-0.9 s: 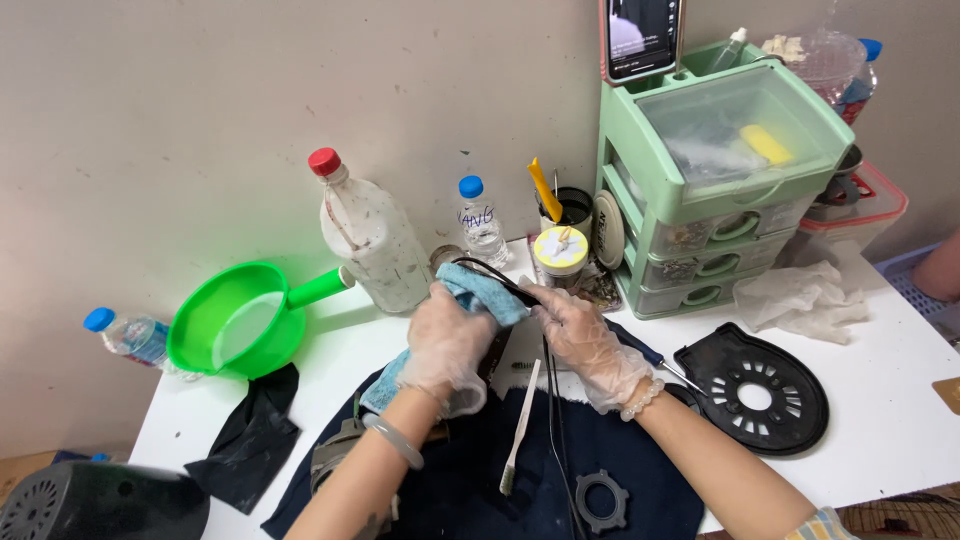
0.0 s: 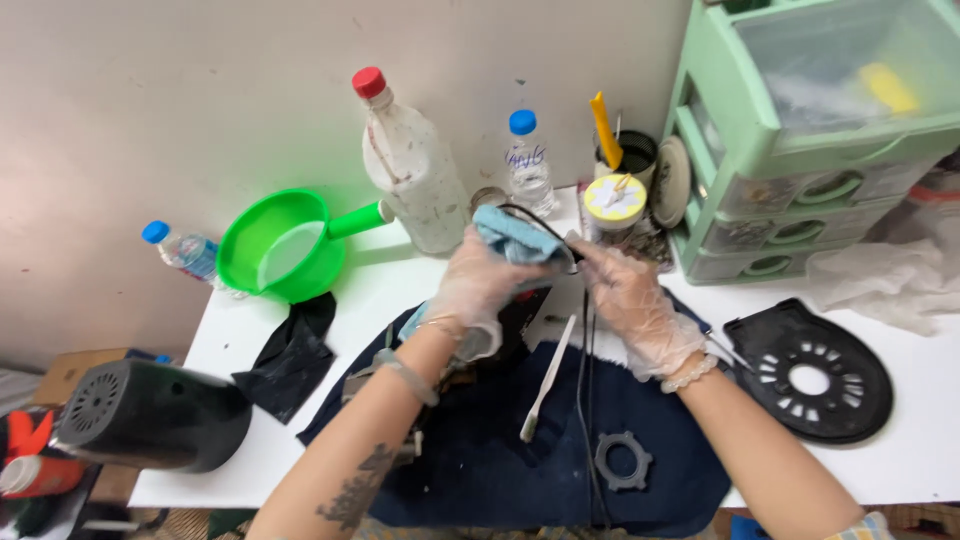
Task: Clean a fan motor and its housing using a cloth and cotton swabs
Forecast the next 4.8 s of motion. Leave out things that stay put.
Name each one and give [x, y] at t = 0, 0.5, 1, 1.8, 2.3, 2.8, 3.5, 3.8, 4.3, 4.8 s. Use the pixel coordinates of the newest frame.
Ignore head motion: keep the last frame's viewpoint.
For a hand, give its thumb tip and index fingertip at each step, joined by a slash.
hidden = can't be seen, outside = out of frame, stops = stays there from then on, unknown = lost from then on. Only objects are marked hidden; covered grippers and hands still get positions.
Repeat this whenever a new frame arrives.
light blue cloth: [510, 247] [524, 244] [516, 241] [492, 281] [500, 283] [481, 286] [503, 297] [506, 298] [522, 306] [483, 291]
fan motor with black control housing: [510, 330] [527, 315] [528, 292] [502, 320] [525, 289] [528, 239] [536, 251] [536, 251] [533, 243] [531, 239]
left hand: [556, 268]/[495, 233] [559, 262]/[494, 197] [520, 241]/[511, 208] [509, 310]/[483, 226] [509, 299]/[491, 223] [572, 319]/[580, 277] [492, 339]/[526, 321] [476, 317]/[479, 309] [531, 296]/[527, 278] [532, 285]/[531, 280]

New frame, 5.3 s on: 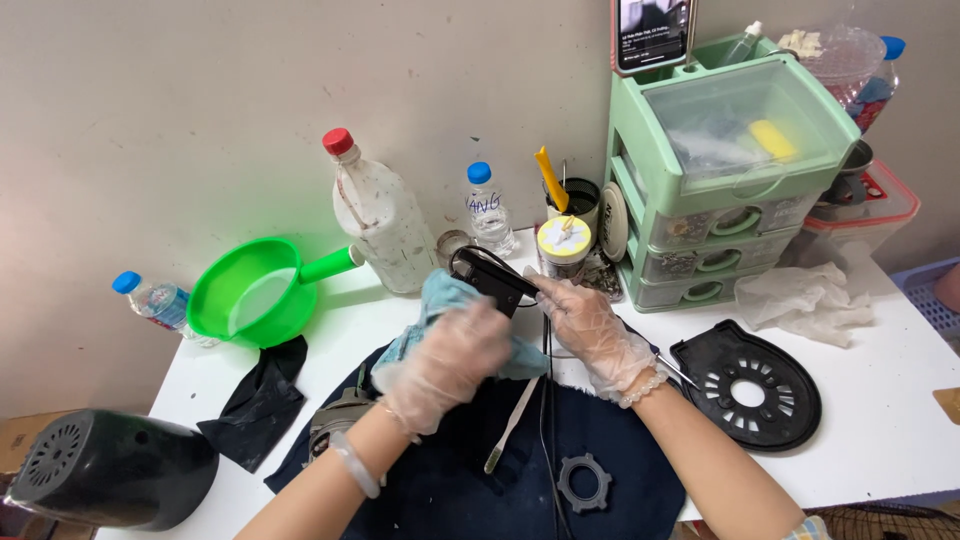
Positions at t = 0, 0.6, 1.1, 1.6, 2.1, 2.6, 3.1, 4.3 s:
light blue cloth: [447, 322] [397, 342] [440, 284] [420, 325] [336, 352] [260, 396] stops
white toothbrush: [511, 423] [511, 423] [511, 423] [511, 423] [511, 423] [511, 423] [501, 423] [535, 361]
fan motor with black control housing: [495, 289] [465, 358] [476, 354] [479, 352] [465, 363] [451, 358] stops
left hand: [489, 334]/[501, 347] [374, 327]/[368, 304] [453, 302]/[474, 293] [429, 369]/[454, 359] [276, 371]/[288, 352] [288, 479]/[283, 432] [312, 423]/[317, 423] [378, 499]/[296, 434]
right hand: [539, 298]/[526, 281] [538, 295]/[527, 278] [535, 302]/[525, 283] [540, 298]/[529, 282] [540, 300]/[529, 282] [517, 316]/[515, 289] [511, 409]/[506, 407] [529, 372]/[528, 374]

